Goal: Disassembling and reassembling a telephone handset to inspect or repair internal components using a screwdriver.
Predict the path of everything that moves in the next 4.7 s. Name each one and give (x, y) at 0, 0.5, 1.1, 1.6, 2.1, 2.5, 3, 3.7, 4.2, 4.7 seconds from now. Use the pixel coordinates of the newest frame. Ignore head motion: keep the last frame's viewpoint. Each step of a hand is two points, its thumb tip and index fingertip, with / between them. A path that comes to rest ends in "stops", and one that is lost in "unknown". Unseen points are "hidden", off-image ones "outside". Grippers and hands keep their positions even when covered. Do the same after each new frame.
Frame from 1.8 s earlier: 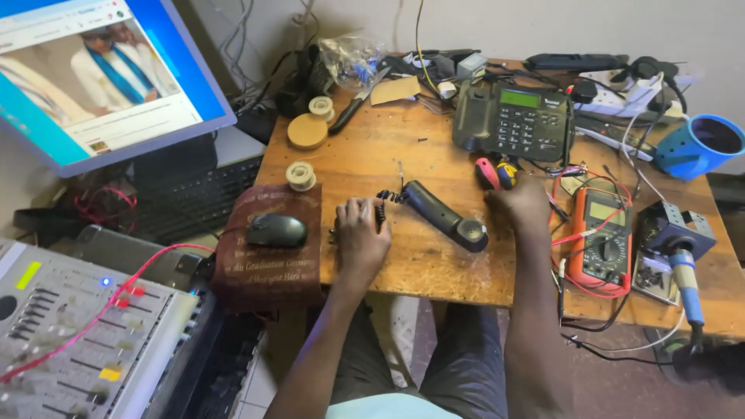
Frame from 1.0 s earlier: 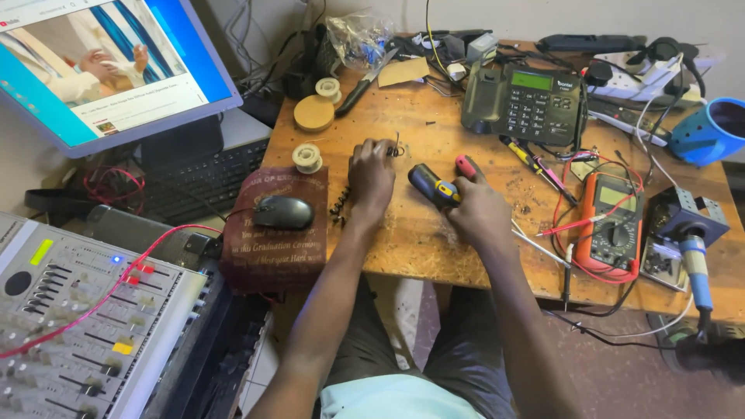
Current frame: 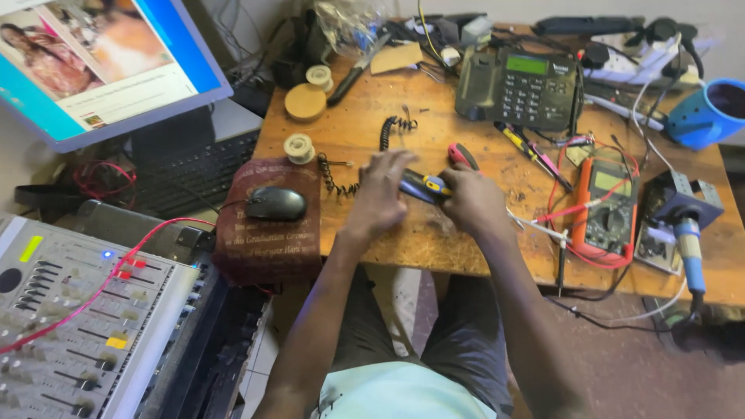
black telephone handset: (419, 187) (441, 191) (421, 173) (410, 159) (406, 157) (403, 159) (403, 167) (410, 161) (422, 151) (403, 162)
blue and yellow screwdriver: (442, 190) (512, 162) (480, 157) (459, 165) (454, 171) (453, 173) (450, 161) (439, 164) (442, 171) (442, 171)
left hand: (401, 195)/(420, 159) (424, 208)/(421, 186) (405, 167)/(412, 202) (412, 181)/(417, 162) (422, 187)/(418, 161) (425, 191)/(419, 161) (423, 187)/(417, 167) (423, 183)/(414, 161) (436, 164)/(427, 157) (433, 159)/(423, 170)
right hand: (441, 199)/(438, 187) (486, 164)/(489, 151) (450, 151)/(455, 147) (430, 164)/(440, 164) (428, 168)/(433, 167) (433, 170)/(434, 169) (438, 164)/(440, 166) (435, 175)/(443, 151) (437, 200)/(431, 188) (434, 201)/(436, 178)

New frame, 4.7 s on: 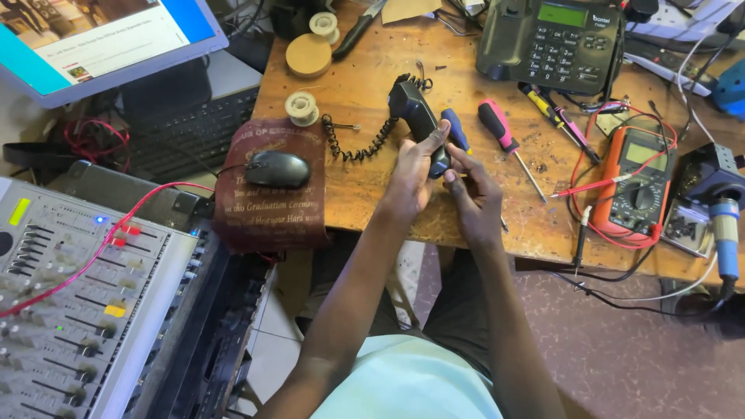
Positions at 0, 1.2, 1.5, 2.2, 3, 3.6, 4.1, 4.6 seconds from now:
black telephone handset: (421, 125) (432, 117) (436, 118) (434, 126) (431, 122) (421, 127) (422, 129) (427, 124)
left hand: (449, 122)/(436, 134) (428, 132)/(416, 113) (433, 137)/(419, 116) (434, 126)/(426, 111) (422, 139)/(423, 106) (417, 146)/(411, 99) (419, 149)/(422, 104) (420, 140)/(424, 111)
right hand: (448, 170)/(452, 144) (462, 173)/(467, 144) (441, 176)/(461, 149) (440, 170)/(438, 153) (428, 176)/(439, 153) (428, 179)/(435, 152) (426, 162)/(434, 141) (427, 156)/(435, 132)

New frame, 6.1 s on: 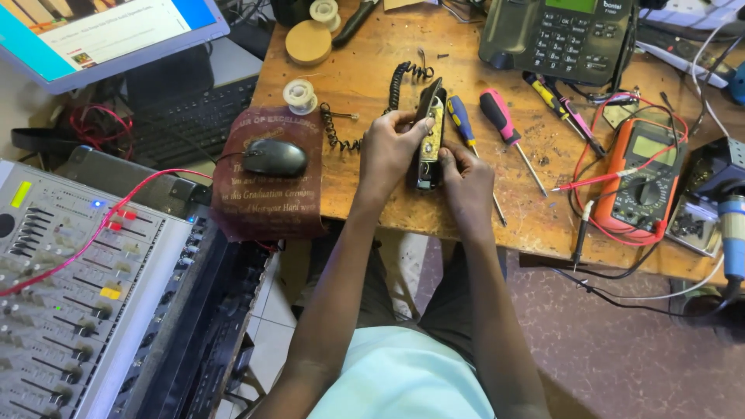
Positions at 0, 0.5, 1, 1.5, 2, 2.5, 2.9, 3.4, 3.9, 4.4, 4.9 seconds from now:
black telephone handset: (431, 139) (432, 137) (431, 137) (431, 138) (430, 137) (439, 140) (443, 159) (436, 188) (440, 174) stops
handset back cover: (421, 122) (414, 124) (402, 126) (391, 129) (388, 136) (389, 133) (391, 150) (355, 197) stops
left hand: (438, 123)/(423, 118) (416, 116)/(417, 117) (403, 115)/(415, 118) (386, 117)/(404, 125) (391, 116)/(394, 127) (410, 134)/(385, 121) (409, 149)/(387, 127) (431, 175)/(419, 161) (413, 146)/(423, 157) (415, 182)/(425, 163) (420, 188)/(412, 153)
right hand: (445, 149)/(440, 138) (446, 149)/(443, 141) (446, 150)/(445, 146) (445, 153)/(448, 144) (411, 160)/(446, 129) (431, 169)/(446, 138) (438, 192)/(454, 156) (430, 222)/(444, 190) (447, 211)/(455, 180) (455, 204)/(456, 175) (455, 210)/(452, 180)

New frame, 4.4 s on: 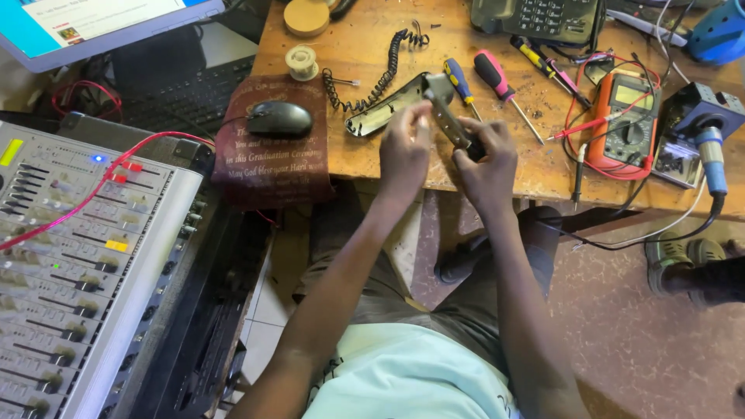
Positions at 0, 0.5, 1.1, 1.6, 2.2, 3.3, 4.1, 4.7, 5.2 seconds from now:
black telephone handset: (449, 119) (450, 122) (454, 125) (456, 122) (453, 119) (433, 119) (421, 126) (430, 130) (432, 130)
left hand: (427, 122)/(433, 109) (427, 138)/(417, 105) (415, 115)/(426, 95) (423, 102)/(423, 83) (416, 102)/(424, 103) (394, 94)/(411, 88) (387, 103)/(412, 81) (395, 97)/(414, 81) (401, 99)/(411, 81)
right hand: (461, 152)/(462, 119) (462, 157)/(459, 124) (466, 157)/(463, 123) (466, 151)/(467, 123) (462, 154)/(469, 124) (448, 144)/(449, 131) (441, 159)/(442, 134) (436, 159)/(450, 120) (438, 165)/(444, 122)

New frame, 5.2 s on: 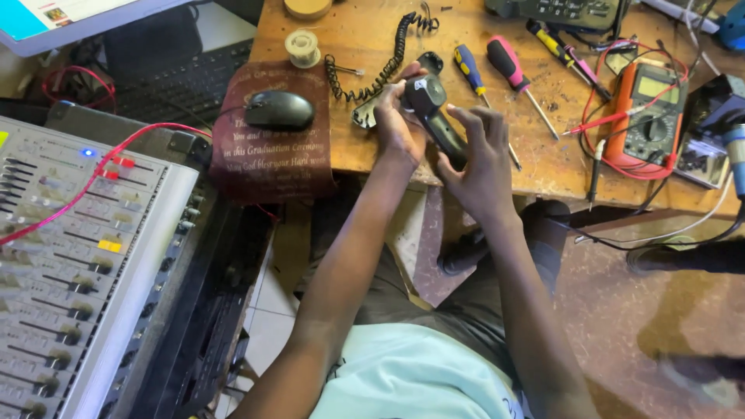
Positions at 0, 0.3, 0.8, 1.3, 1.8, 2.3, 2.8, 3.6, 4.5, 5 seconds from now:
black telephone handset: (438, 120) (447, 111) (451, 110) (454, 113) (460, 103) (460, 104) (453, 103) (450, 108) (434, 108) (443, 111)
left hand: (405, 85)/(416, 66) (414, 84)/(417, 63) (427, 89)/(427, 71) (433, 95)/(434, 73) (440, 84)/(433, 66) (432, 89)/(433, 65) (446, 77)/(410, 79) (447, 79)/(417, 68) (423, 90)/(416, 65) (458, 89)/(427, 60)
right hand: (442, 157)/(451, 112) (455, 142)/(450, 116) (465, 125)/(461, 105) (467, 120)/(467, 104) (478, 112)/(475, 97) (479, 112)/(475, 95) (459, 114)/(459, 90) (482, 133)/(480, 95) (433, 157)/(443, 114) (468, 134)/(460, 102)

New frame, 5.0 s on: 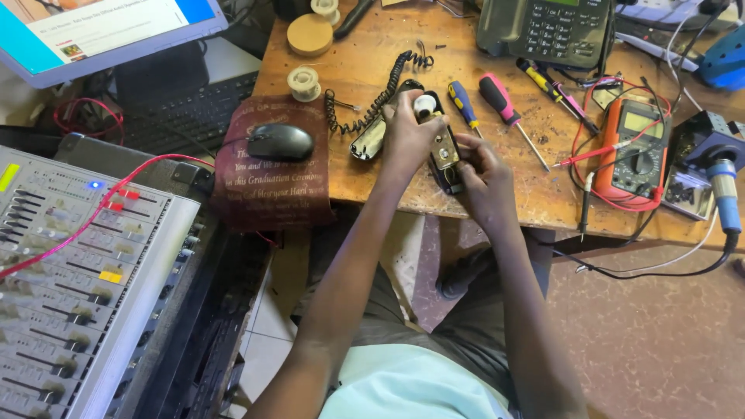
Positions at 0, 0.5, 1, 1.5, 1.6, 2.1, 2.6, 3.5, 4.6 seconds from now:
blue and yellow screwdriver: (466, 111) (466, 109) (512, 65) (506, 63) (506, 63) (509, 64) (512, 61) (506, 67) (498, 60)
left hand: (454, 122)/(424, 95) (438, 122)/(421, 90) (430, 139)/(445, 109) (436, 142)/(462, 123) (436, 144)/(463, 123) (438, 144)/(464, 125) (448, 140)/(466, 128) (464, 141)/(464, 134) (470, 145)/(467, 138)
right hand: (464, 166)/(456, 135) (474, 140)/(484, 128) (492, 99)/(499, 106) (490, 84)/(496, 90) (490, 85)/(495, 88) (489, 86)/(497, 88) (492, 87)/(498, 92) outside/(517, 27) (502, 33)/(514, 0)

